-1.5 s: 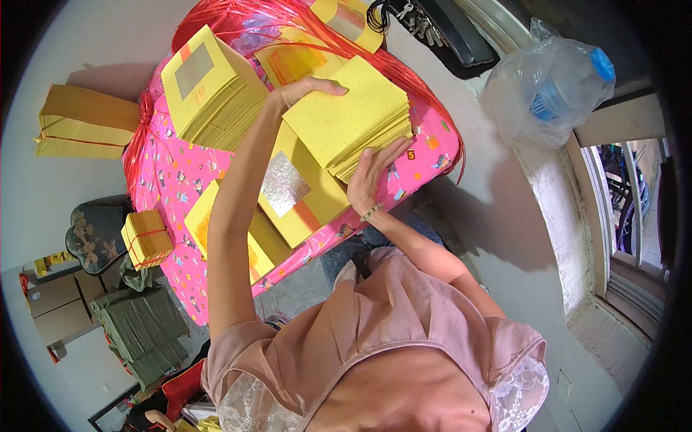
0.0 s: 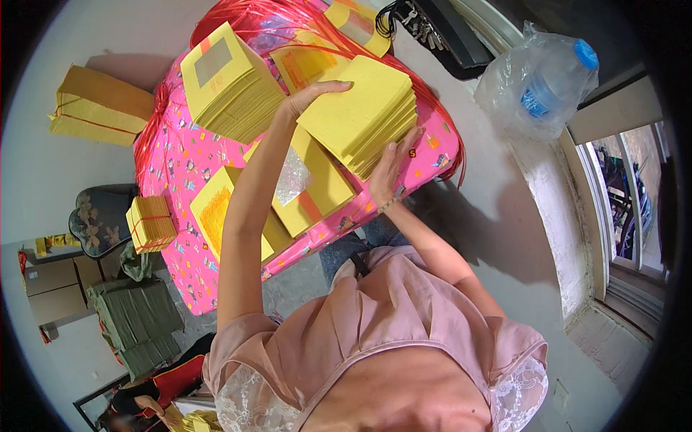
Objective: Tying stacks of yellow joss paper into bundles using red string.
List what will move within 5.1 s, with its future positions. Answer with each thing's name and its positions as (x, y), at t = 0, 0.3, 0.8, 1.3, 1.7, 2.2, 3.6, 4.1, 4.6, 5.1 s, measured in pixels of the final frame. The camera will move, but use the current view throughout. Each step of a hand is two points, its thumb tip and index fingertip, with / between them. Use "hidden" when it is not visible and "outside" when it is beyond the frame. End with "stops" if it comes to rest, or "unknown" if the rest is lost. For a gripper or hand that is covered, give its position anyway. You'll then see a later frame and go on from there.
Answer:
left hand: (352, 85)/(361, 94) (354, 88)/(361, 99) (357, 86)/(361, 94) (309, 72)/(320, 71) (303, 133)/(301, 113) (306, 137)/(308, 117) (316, 87)/(328, 77) (338, 102)/(340, 87) (351, 125)/(349, 104) (356, 132)/(353, 110)
right hand: (392, 140)/(419, 128) (379, 143)/(412, 130) (432, 82)/(420, 71) (397, 70)/(382, 70) (401, 69)/(387, 69) (405, 78)/(397, 76) (417, 77)/(421, 78) (407, 77)/(408, 78) (382, 61)/(385, 63) (355, 64)/(355, 67)

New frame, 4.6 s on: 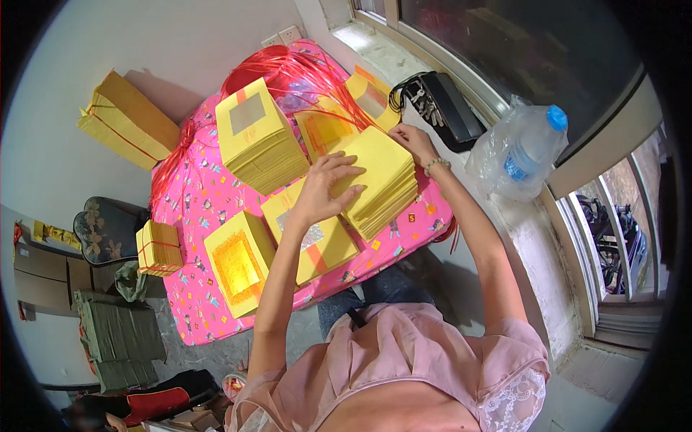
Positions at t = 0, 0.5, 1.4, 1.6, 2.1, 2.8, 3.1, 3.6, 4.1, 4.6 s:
length of red plastic string: hidden hidden (358, 126) (365, 112) (358, 162) (359, 162) (377, 180) (379, 178) (378, 181) (381, 185)
right hand: (391, 134)/(393, 135) (367, 134)/(366, 137) (366, 129)/(370, 134) (366, 107)/(366, 114) (369, 169)/(372, 168) (369, 177)/(370, 173) (402, 196)/(409, 189) (412, 199)/(405, 208) (399, 218)/(396, 225) (401, 220)/(396, 222)

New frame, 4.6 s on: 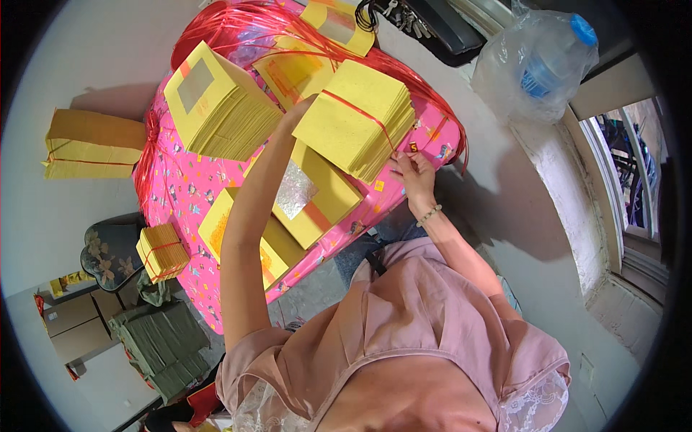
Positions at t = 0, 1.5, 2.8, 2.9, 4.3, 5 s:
stack of plain yellow joss paper: (355, 118) (339, 120) (377, 128) stops
length of red plastic string: (369, 116) (388, 42) (367, 83) (368, 83) (395, 102) (389, 98)
left hand: (324, 97)/(329, 94) (286, 92)/(291, 92) (369, 100)/(368, 96) (373, 102)/(371, 98) (387, 94)/(389, 95) (386, 100)/(394, 100)
right hand: (400, 151)/(395, 154) (376, 54)/(377, 59) (374, 89)/(373, 86) (373, 91)/(371, 88) (396, 115)/(410, 127) (394, 99)/(396, 90)

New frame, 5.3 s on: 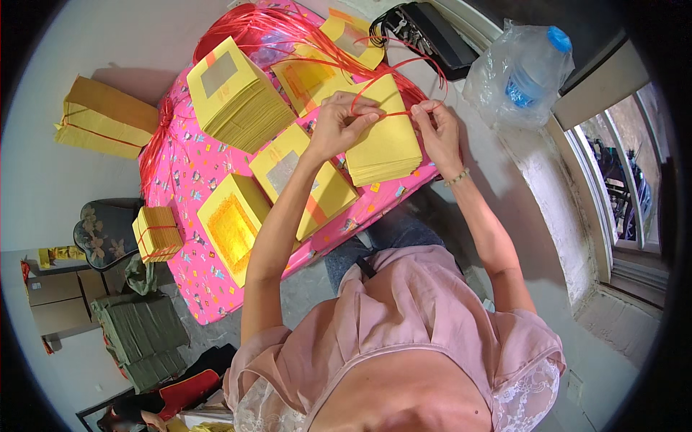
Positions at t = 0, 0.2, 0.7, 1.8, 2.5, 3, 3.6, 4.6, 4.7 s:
length of red plastic string: (393, 113) (387, 117) (383, 116) (367, 120) (372, 120) (373, 118) (372, 123) (373, 115) (374, 114)
left hand: (375, 117)/(378, 110) (366, 119)/(370, 115) (358, 112)/(362, 110) (348, 127)/(358, 107) (339, 143)/(362, 128) (367, 104)/(363, 109) (350, 101)/(352, 104) (352, 101)/(346, 106) (352, 101)/(346, 105)
right hand: (413, 108)/(416, 113) (416, 111)/(417, 117) (427, 117)/(425, 124) (388, 92)/(386, 102) (388, 93)/(386, 103) (389, 95)/(386, 104) (410, 91)/(406, 99) (400, 77)/(395, 86) (398, 76)/(393, 86)

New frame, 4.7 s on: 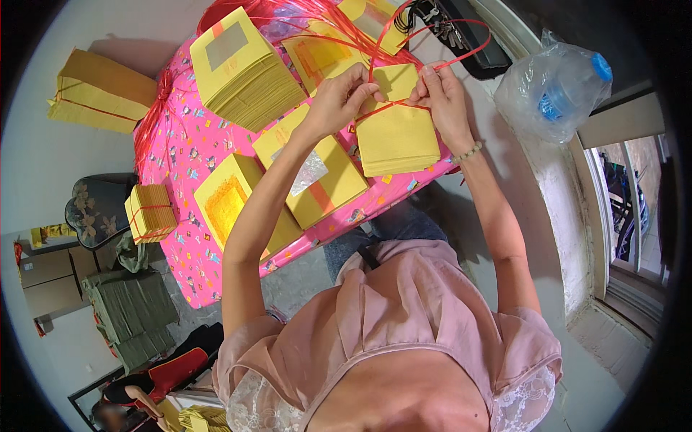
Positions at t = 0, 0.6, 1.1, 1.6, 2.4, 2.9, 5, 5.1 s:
stack of plain yellow joss paper: (396, 122) (396, 122) (396, 122) (396, 122) (396, 122) (396, 122) (402, 109) (398, 112)
left hand: (374, 86)/(367, 89) (373, 87)/(365, 91) (363, 82)/(361, 87) (359, 76)/(357, 81) (364, 72)/(360, 79) (376, 66)/(367, 67) (342, 87)/(348, 91) (335, 92)/(339, 99)
right hand: (427, 67)/(420, 75) (432, 66)/(424, 73) (441, 83)/(436, 90) (448, 87)/(442, 94) (435, 180)/(427, 180) (401, 186)/(397, 187) (465, 100)/(459, 87) (459, 99)/(452, 88)

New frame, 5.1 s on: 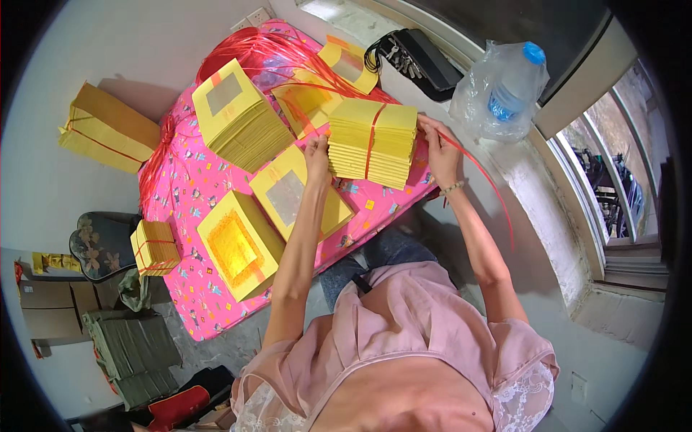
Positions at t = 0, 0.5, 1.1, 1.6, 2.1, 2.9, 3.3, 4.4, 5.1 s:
length of red plastic string: (373, 130) (382, 138) (385, 129) (393, 118) (386, 131) (389, 127) (389, 127) (388, 135) (389, 138)
left hand: (322, 133)/(326, 139) (320, 137)/(330, 141) (383, 118)/(387, 117) (403, 117)/(396, 125) (396, 122)/(399, 127) (393, 130)/(394, 119) (385, 126)/(387, 120) (381, 122)/(384, 126) (402, 132)/(396, 134)
right hand: (428, 125)/(421, 116) (433, 126)/(424, 123) (406, 112)/(404, 105) (397, 110)/(396, 100) (404, 132)/(407, 129) (401, 123)/(397, 124) (407, 117)/(408, 115) (425, 133)/(426, 132) (404, 119)/(404, 114)

